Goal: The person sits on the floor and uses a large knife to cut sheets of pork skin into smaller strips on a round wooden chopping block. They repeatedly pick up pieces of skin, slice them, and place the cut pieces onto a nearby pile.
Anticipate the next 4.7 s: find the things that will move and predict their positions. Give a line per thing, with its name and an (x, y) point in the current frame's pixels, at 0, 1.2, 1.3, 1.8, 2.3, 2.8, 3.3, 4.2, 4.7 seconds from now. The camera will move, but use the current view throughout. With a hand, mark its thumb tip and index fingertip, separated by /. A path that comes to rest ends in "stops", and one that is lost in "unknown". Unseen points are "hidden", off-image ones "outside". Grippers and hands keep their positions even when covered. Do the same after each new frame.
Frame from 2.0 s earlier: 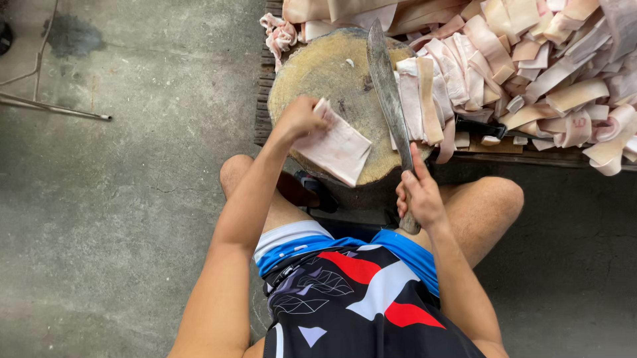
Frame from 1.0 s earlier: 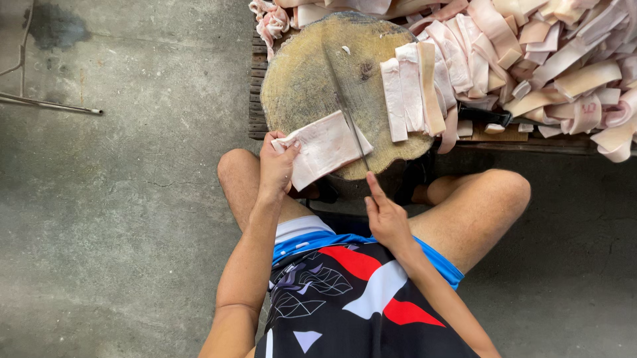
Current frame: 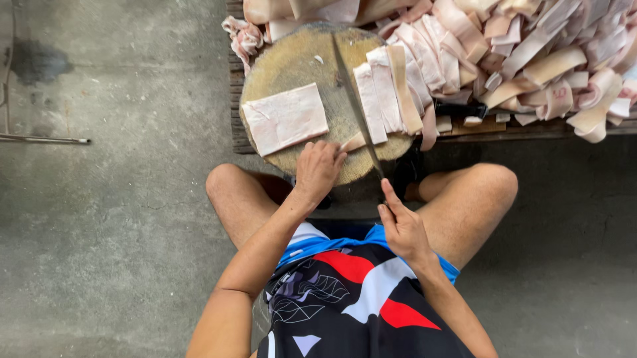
large knife: (364, 129) (353, 115) (346, 133) (392, 104) (366, 129) (358, 118) (443, 71) (333, 115) (371, 107)
small rectangular pork skin piece: (286, 119) (286, 119) (286, 119) (286, 119) (298, 118) (321, 126) (318, 124) (314, 126) (329, 117)
left hand: (346, 155)/(338, 147) (331, 150)/(331, 145) (331, 149)/(330, 143) (334, 122)/(341, 103) (276, 115)/(272, 110) (313, 102)/(317, 98) (282, 110)/(281, 106) (253, 135)/(254, 130) (315, 118)/(310, 94)
right hand: (382, 207)/(386, 178) (371, 210)/(377, 182) (363, 207)/(367, 179) (392, 207)/(406, 175) (378, 187)/(384, 157) (376, 189)/(380, 158) (386, 203)/(400, 180) (351, 201)/(352, 177) (389, 197)/(401, 161)

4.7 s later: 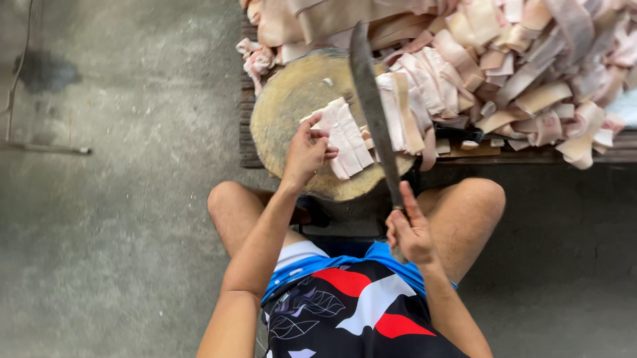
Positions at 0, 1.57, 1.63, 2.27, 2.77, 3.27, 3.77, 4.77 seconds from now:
large knife: (378, 129) (440, 149) (442, 147) (628, 104) (500, 122) (533, 131) (416, 151) (404, 151)
handful of pork skin strips: (400, 112) (392, 133) (391, 131) hidden hidden hidden hidden hidden
left hand: (325, 138)/(321, 116) (357, 157)/(387, 149) (364, 154)/(380, 148) unknown
right hand: (394, 215)/(405, 181) (435, 218)/(438, 190) (437, 218)/(440, 190) (544, 200)/(572, 169) (476, 192)/(486, 170) (485, 210)/(497, 189) (421, 214)/(424, 190) (409, 214)/(415, 190)

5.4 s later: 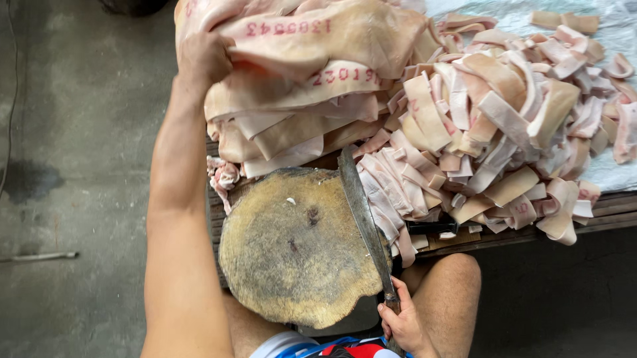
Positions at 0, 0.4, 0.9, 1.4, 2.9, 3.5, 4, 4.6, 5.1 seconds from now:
large knife: (372, 237) (387, 242) (443, 271) (444, 257) (332, 259) (315, 254) (313, 262) (308, 254) (399, 249)
long stamped pork skin sheet: (314, 48) (346, 120) (517, 132) (342, 263) (301, 265) (282, 272) (276, 270) (276, 278) (278, 271)
left hand: (229, 58)/(236, 56) (301, 96)/(321, 80) (368, 93)/(387, 68) (251, 275)/(267, 264) (227, 279)/(229, 259) (221, 280)/(231, 261) (222, 277)/(228, 259) (235, 274)/(241, 260) (234, 272)/(238, 257)
right hand: (380, 306)/(385, 277) (395, 310)/(396, 277) (438, 339)/(440, 299) (433, 345)/(440, 314) (362, 328)/(363, 299) (347, 321)/(345, 290) (351, 335)/(350, 314) (340, 319)/(336, 293) (365, 349)/(362, 334)

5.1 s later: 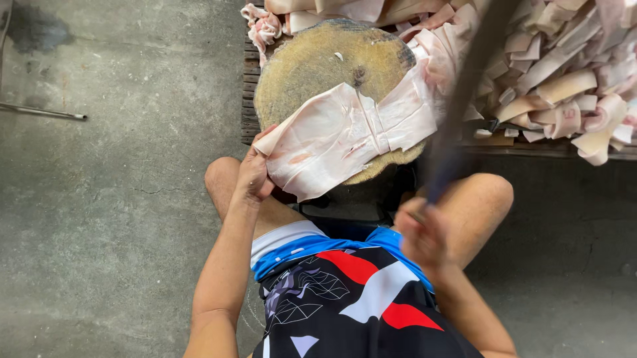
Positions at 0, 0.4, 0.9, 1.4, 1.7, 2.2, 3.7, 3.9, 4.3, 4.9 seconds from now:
large knife: (458, 109) (396, 105) (363, 114) (358, 137) (398, 110) (375, 131) (417, 108) (374, 128) (425, 99) (427, 108)
long stamped pork skin sheet: (317, 140) (316, 140) (327, 143) (320, 146) (329, 144) (325, 141) (339, 136) (335, 134) (329, 140) (333, 134)
left hand: (269, 139)/(275, 127) (278, 140)/(284, 124) (283, 131)/(291, 120) (278, 130)/(287, 118) (286, 123)/(301, 122) (286, 127)/(292, 120) (296, 140)/(305, 132) (299, 133)/(298, 126) (293, 143)/(291, 139) (289, 140)/(288, 128)
right hand: (398, 211)/(400, 194) (398, 183)/(404, 156) (387, 200)/(389, 167) (377, 203)/(380, 176) (397, 185)/(405, 156) (393, 198)/(398, 173) (415, 185)/(427, 153) (395, 200)/(401, 171) (424, 177)/(432, 150) (427, 216)/(448, 187)

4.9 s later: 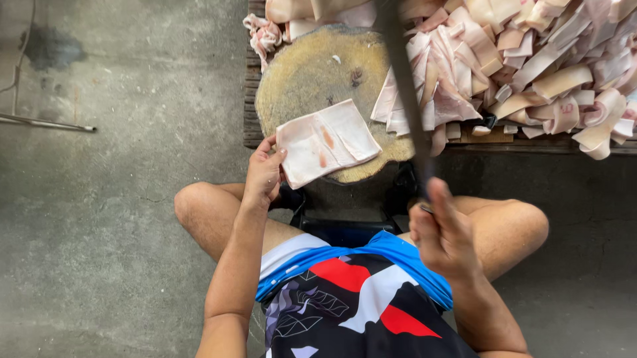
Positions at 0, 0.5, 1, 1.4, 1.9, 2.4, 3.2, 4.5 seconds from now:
large knife: (412, 114) (368, 121) (352, 120) (347, 132) (389, 105) (373, 112) (430, 105) (514, 120)
long stamped pork skin sheet: (326, 142) (317, 151) (325, 143) (319, 144) (320, 143) (327, 149) (331, 147) hidden
tapered pork skin piece: (450, 103) (450, 103) (450, 103) (450, 103) (450, 103) (450, 103) hidden (458, 134)
left hand: (284, 150)/(283, 138) (289, 153)/(286, 139) (289, 152)/(287, 142) (289, 152)/(286, 142) (296, 152)/(293, 142) (308, 147)/(306, 142) (297, 147)/(299, 149) (458, 121)/(460, 117)
right hand: (418, 220)/(435, 190) (385, 193)/(389, 165) (379, 201)/(383, 170) (369, 202)/(371, 178) (383, 220)/(391, 199) (391, 201)/(397, 169) (393, 230)/(415, 210) (472, 194)/(505, 167)

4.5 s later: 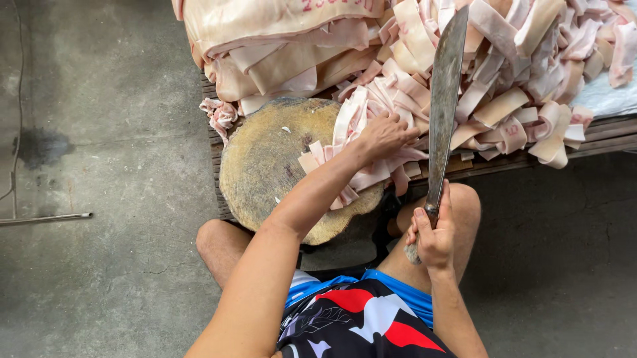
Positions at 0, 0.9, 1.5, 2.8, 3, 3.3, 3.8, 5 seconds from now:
large knife: (440, 139) (364, 216) (356, 146) (337, 159) (317, 176) (342, 142) (329, 163) (349, 156)
tapered pork skin piece: (396, 159) (228, 158) (289, 185) (279, 203) (278, 203) (280, 194) (276, 201) (269, 198)
left hand: (406, 141)/(407, 136) (206, 168)/(205, 136) (267, 202)/(265, 173) (277, 215)/(272, 188) (276, 212)/(266, 187) (276, 209)/(264, 184) (277, 204)/(261, 179) (277, 197)/(266, 172)
right hand: (418, 212)/(444, 181) (388, 248)/(382, 222) (385, 221)/(388, 189) (366, 234)/(366, 207) (347, 235)/(344, 210) (374, 249)/(377, 221) (358, 225)/(356, 199) (366, 214)/(369, 186)

